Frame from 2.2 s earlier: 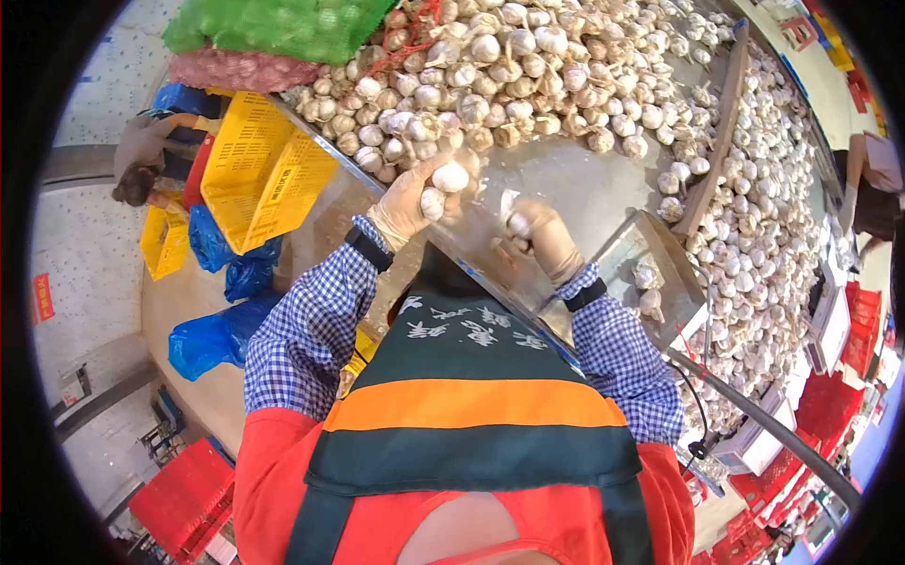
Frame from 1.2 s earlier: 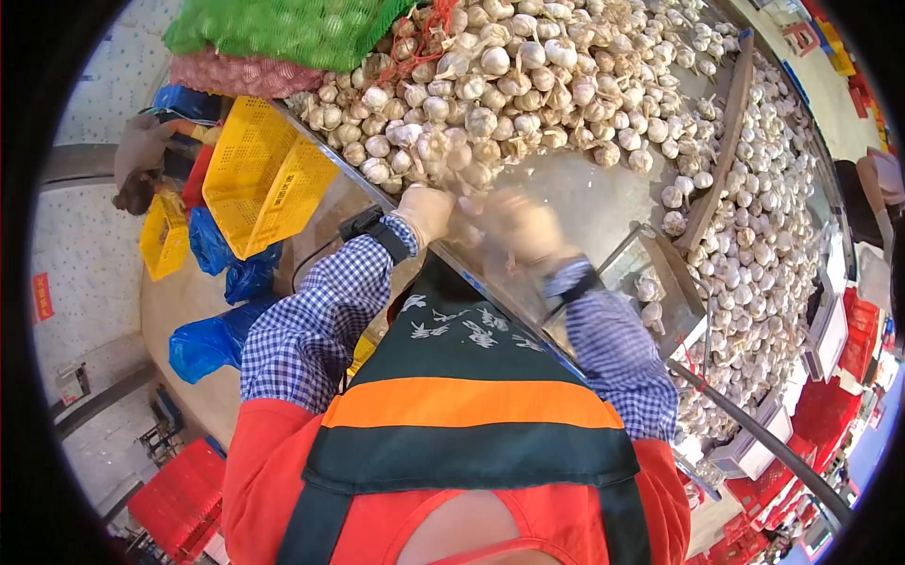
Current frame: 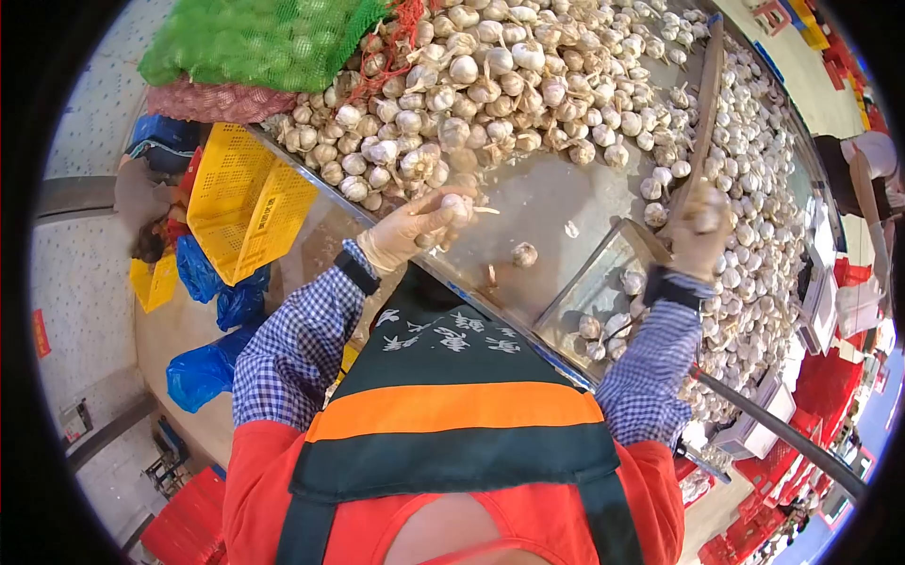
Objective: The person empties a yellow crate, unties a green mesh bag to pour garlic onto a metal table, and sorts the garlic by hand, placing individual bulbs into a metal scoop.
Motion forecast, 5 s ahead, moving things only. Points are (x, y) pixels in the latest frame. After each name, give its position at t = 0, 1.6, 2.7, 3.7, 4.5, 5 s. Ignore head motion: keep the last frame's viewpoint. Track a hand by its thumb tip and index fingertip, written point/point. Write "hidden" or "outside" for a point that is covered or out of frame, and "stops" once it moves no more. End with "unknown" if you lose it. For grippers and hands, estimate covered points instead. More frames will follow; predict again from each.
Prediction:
white garlic bulb: hidden hidden hidden hidden (420, 154) (508, 183)
left hand: (451, 210)/(470, 197) (406, 170)/(414, 163) (428, 207)/(425, 196) (465, 198)/(471, 192) (415, 131)/(440, 132) (438, 148)/(439, 148)
right hand: (720, 203)/(701, 187) (482, 202)/(476, 184) (517, 174)/(516, 163) (605, 195)/(595, 194) (501, 200)/(501, 185) (512, 189)/(495, 181)

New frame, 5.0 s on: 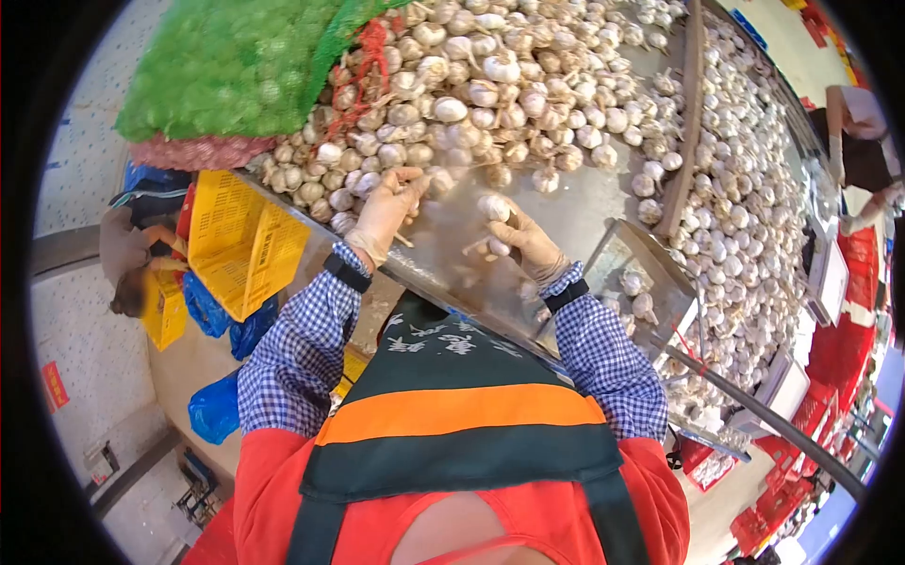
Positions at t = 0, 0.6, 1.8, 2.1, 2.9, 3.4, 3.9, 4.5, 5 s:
handful of garlic bulbs: hidden hidden (605, 222) (702, 228) hidden hidden hidden hidden hidden
white garlic bulb: hidden hidden hidden hidden (423, 167) (466, 209) (504, 249) (527, 249) (585, 223)
left hand: (420, 178)/(421, 176) (447, 186)/(442, 168) (604, 254)/(604, 181) (659, 264)/(662, 172) (417, 136)/(437, 141) (512, 258)/(523, 229) (536, 232)/(535, 243) (554, 219)/(549, 247) (529, 184)/(529, 166)
right hand: (498, 215)/(481, 205) (564, 156)/(572, 144) (627, 225)/(610, 201) (700, 203)/(709, 200) (567, 187)/(573, 165) (541, 169)/(548, 156) (739, 191)/(728, 170) (565, 224)/(557, 211) (573, 230)/(596, 212)

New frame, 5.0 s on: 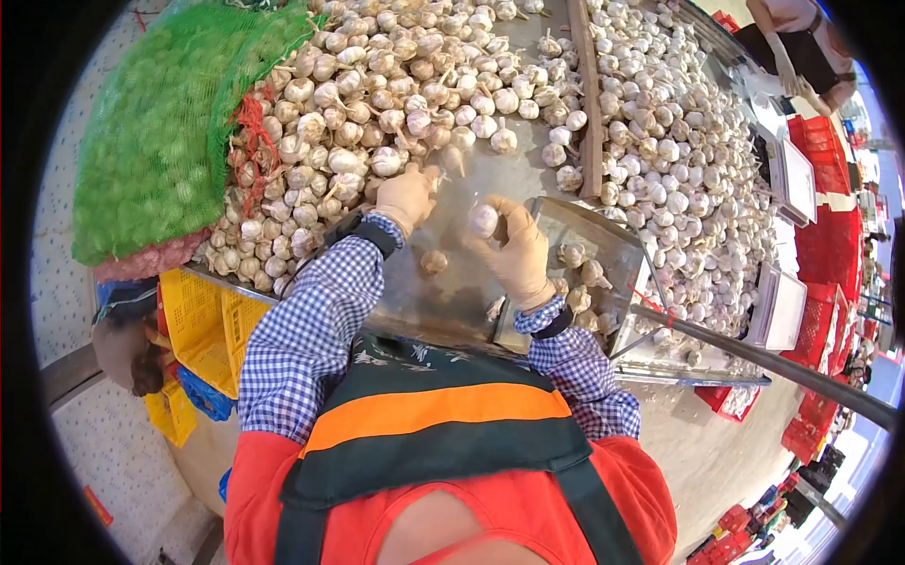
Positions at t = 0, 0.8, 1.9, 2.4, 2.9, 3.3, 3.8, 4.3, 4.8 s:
white garlic bulb: (482, 219) (516, 198) hidden hidden hidden hidden hidden hidden hidden
white garlic bulb: hidden hidden (424, 233) (688, 146) hidden hidden hidden hidden hidden
pair of white garlic bulbs: hidden hidden hidden hidden hidden hidden (357, 225) (388, 241) (404, 195)
left hand: (433, 196)/(429, 179) (499, 221)/(485, 180) (360, 228)/(361, 219) (389, 218)/(370, 203) (433, 234)/(429, 205) (390, 217)/(373, 194) (355, 217)/(367, 203) (404, 248)/(387, 230) (383, 165)/(424, 168)
right hand: (472, 230)/(491, 204) (540, 193)/(520, 188) (426, 238)/(420, 221) (714, 127)/(691, 122) (442, 210)/(406, 208) (681, 161)/(659, 132) (418, 223)/(420, 206) (397, 191)/(415, 177) (611, 149)/(598, 141)

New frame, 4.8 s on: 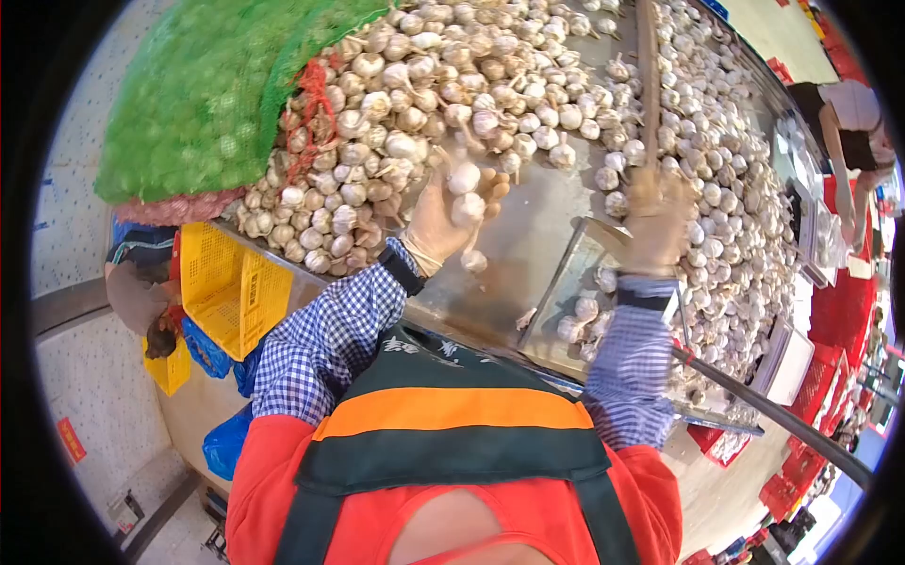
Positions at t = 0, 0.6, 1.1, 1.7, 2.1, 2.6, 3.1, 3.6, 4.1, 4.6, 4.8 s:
pair of white garlic bulbs: (465, 194) (737, 210) hidden hidden hidden hidden hidden hidden hidden hidden hidden
tan garlic bulb: hidden hidden hidden (489, 192) (517, 214) hidden hidden hidden hidden hidden hidden
white garlic bulb: hidden hidden hidden (545, 208) (527, 221) hidden hidden hidden hidden hidden hidden
white garlic bulb: (563, 155) (563, 155) (563, 155) (563, 155) (563, 155) (563, 155) (569, 145) (617, 185) hidden hidden hidden
white garlic bulb: hidden hidden hidden hidden hidden hidden (458, 191) (485, 231) hidden hidden hidden
left hand: (448, 160)/(490, 171) (510, 154)/(503, 132) (495, 186)/(488, 170) (505, 206)/(498, 180) (513, 223)/(527, 182) (511, 169)/(510, 152) (467, 167)/(478, 171) (503, 225)/(507, 215) (529, 202)/(534, 168) (476, 128)/(468, 94) (476, 118)/(463, 105)
right hand: (668, 187)/(655, 176) (723, 189)/(713, 184) (516, 165)/(521, 144) (523, 213)/(535, 191) (511, 220)/(514, 196) (656, 152)/(654, 147) (564, 145)/(572, 130) (640, 163)/(627, 163) (533, 190)/(508, 180) (649, 124)/(634, 114) (518, 149)/(521, 136)

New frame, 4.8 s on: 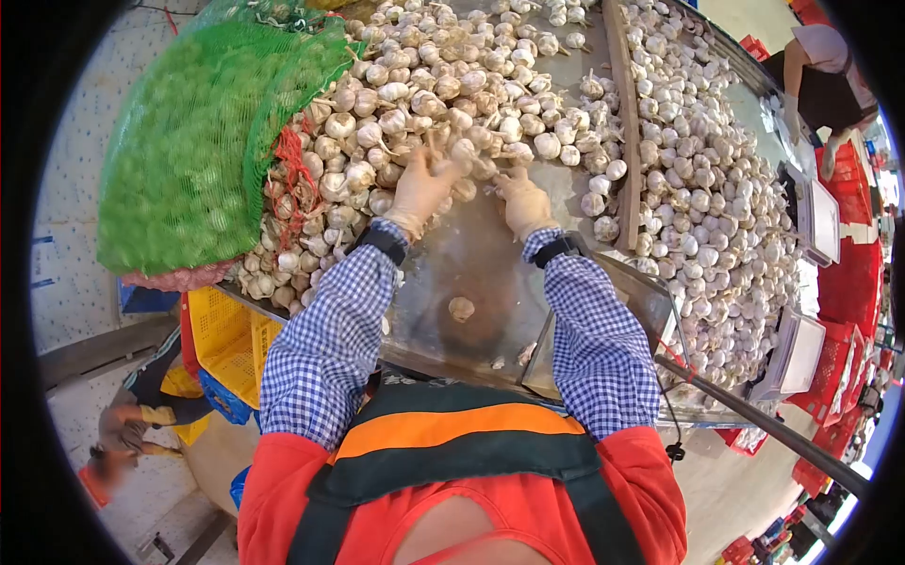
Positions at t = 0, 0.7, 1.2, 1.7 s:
handful of garlic bulbs: hidden (490, 197) (532, 237) (565, 215)
pair of tan garlic bulbs: hidden hidden (458, 205) (562, 202)
left hand: (452, 167)/(438, 154) (442, 192)/(445, 180) (473, 206)/(477, 211) (483, 206)/(478, 186)
right hand: (499, 190)/(501, 174) (484, 197)/(484, 190) (554, 214)/(527, 209) (613, 212)/(583, 191)

